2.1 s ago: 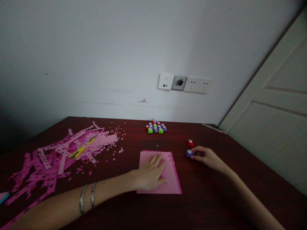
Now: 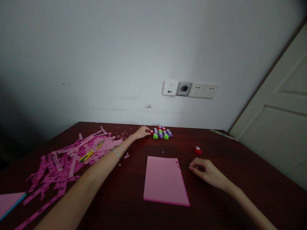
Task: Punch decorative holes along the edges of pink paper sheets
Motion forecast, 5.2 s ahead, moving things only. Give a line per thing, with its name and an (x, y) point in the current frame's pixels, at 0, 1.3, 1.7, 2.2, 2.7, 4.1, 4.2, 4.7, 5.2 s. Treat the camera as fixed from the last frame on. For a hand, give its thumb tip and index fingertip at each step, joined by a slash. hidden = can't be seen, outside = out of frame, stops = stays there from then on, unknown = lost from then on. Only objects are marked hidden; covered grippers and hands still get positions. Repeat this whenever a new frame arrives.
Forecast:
red craft punch: (152, 133) (165, 147) (172, 158) (174, 161) (190, 164) (187, 170) (187, 170) (186, 167) (184, 166)
left hand: (152, 134)/(152, 133) (162, 151)/(166, 146) (168, 163)/(173, 157) (170, 165)/(177, 157) (158, 167)/(158, 155) (157, 168)/(158, 157) (157, 167)/(159, 156) (157, 155)/(156, 158) (155, 155)/(156, 157)
right hand: (191, 168)/(190, 172) (189, 166)/(187, 170) (182, 162)/(174, 155) (176, 166)/(171, 161) (191, 169)/(192, 165) (189, 174)/(188, 171) (189, 175)/(187, 171) (188, 171)/(187, 168) (185, 171)/(185, 166)

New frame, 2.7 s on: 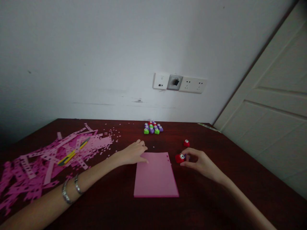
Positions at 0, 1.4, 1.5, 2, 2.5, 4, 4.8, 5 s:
red craft punch: (180, 158) (177, 164) (177, 164) (176, 161) stops
left hand: (148, 163)/(148, 151) (148, 165)/(149, 153) (147, 163)/(149, 152) (148, 151)/(147, 154) stops
right hand: (181, 163)/(181, 158) (179, 168)/(177, 165) (178, 168)/(177, 164) (178, 165)/(177, 161) (175, 165)/(175, 160) stops

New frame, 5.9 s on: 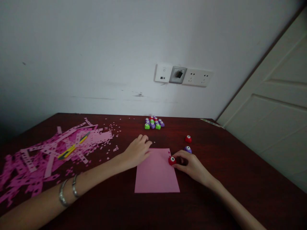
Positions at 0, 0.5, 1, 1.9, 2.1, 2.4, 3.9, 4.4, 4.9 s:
left hand: (151, 152)/(152, 145) (155, 179)/(155, 155) (155, 179)/(155, 154) (171, 152)/(167, 160) (172, 153)/(165, 164) (172, 152)/(164, 164) (167, 162)/(166, 163) (169, 163)/(166, 163) (171, 157)/(165, 160)
right hand: (174, 165)/(172, 160) (175, 164)/(171, 160) (175, 164)/(172, 158) (170, 157)/(178, 169) (170, 158)/(178, 169) (169, 159)/(177, 168) (169, 162)/(172, 167) (170, 162)/(177, 165) (167, 159)/(180, 166)

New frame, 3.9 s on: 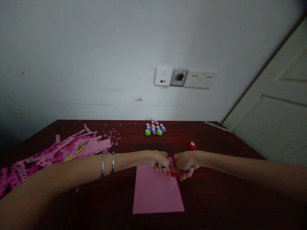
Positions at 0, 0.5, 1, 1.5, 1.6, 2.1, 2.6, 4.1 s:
red craft punch: (175, 174) (175, 174) (173, 174) (173, 173) (173, 172) (174, 173) (173, 172) (176, 166)
left hand: (170, 175)/(168, 176) (172, 175)/(169, 176) (174, 170)/(168, 173) (170, 188)/(164, 165) (169, 187)/(164, 165) (169, 186)/(165, 166) (169, 186)/(166, 166) (150, 164)/(150, 165)
right hand: (172, 175)/(175, 180) (173, 175)/(181, 180) (170, 172)/(184, 181) (177, 176)/(175, 169) (177, 178)/(173, 169) (178, 177)/(174, 173) (178, 176)/(173, 171) (180, 173)/(177, 167)

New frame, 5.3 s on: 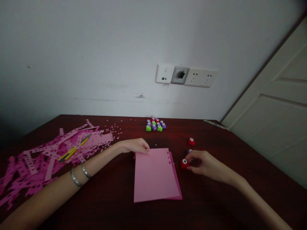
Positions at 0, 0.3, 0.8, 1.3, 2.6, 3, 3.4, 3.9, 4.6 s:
red craft punch: (184, 164) (190, 166) (198, 161) hidden (199, 161) stops
green craft punch: (148, 128) (148, 128) (148, 128) (148, 128) (148, 129) (147, 128) (152, 142) (153, 148) (163, 161)
left hand: (150, 154)/(150, 157) (152, 152)/(151, 154) (152, 156)/(152, 150) (152, 157)/(152, 152) (148, 131)/(147, 129) (148, 131)/(145, 128) (153, 146)/(151, 140) (154, 152)/(152, 146) (163, 164)/(161, 156)
right hand: (188, 167)/(186, 165) (194, 169)/(191, 167) (202, 163)/(198, 161) (184, 153)/(186, 159) (172, 146)/(173, 151) (172, 146)/(172, 151) (171, 148)/(171, 152) (169, 150)/(166, 147) (168, 163)/(164, 158)

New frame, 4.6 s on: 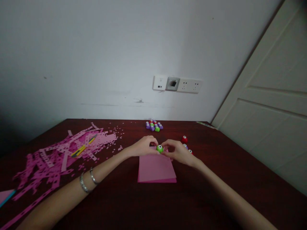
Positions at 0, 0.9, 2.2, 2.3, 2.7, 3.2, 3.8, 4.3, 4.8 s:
green craft punch: (160, 149) (175, 155) (173, 154) (173, 154) (173, 154) (173, 154) (171, 156) stops
light pink paper sheet: (156, 164) (156, 163) (155, 159) (155, 159) (155, 158) (155, 159) (156, 162) stops
left hand: (160, 153)/(159, 148) (143, 154)/(140, 147) (143, 144)/(143, 144) (143, 144)/(143, 144) (143, 144)/(143, 144) (143, 145)/(143, 144) (146, 144)/(145, 141) (158, 172)/(156, 154) (163, 158)/(159, 153)
right hand: (164, 153)/(161, 149) (177, 158)/(175, 155) (176, 158)/(173, 154) (176, 158)/(173, 154) (176, 158)/(173, 154) (175, 158)/(173, 154) (173, 159)/(171, 156) (172, 160)/(170, 156) (174, 154)/(174, 154)

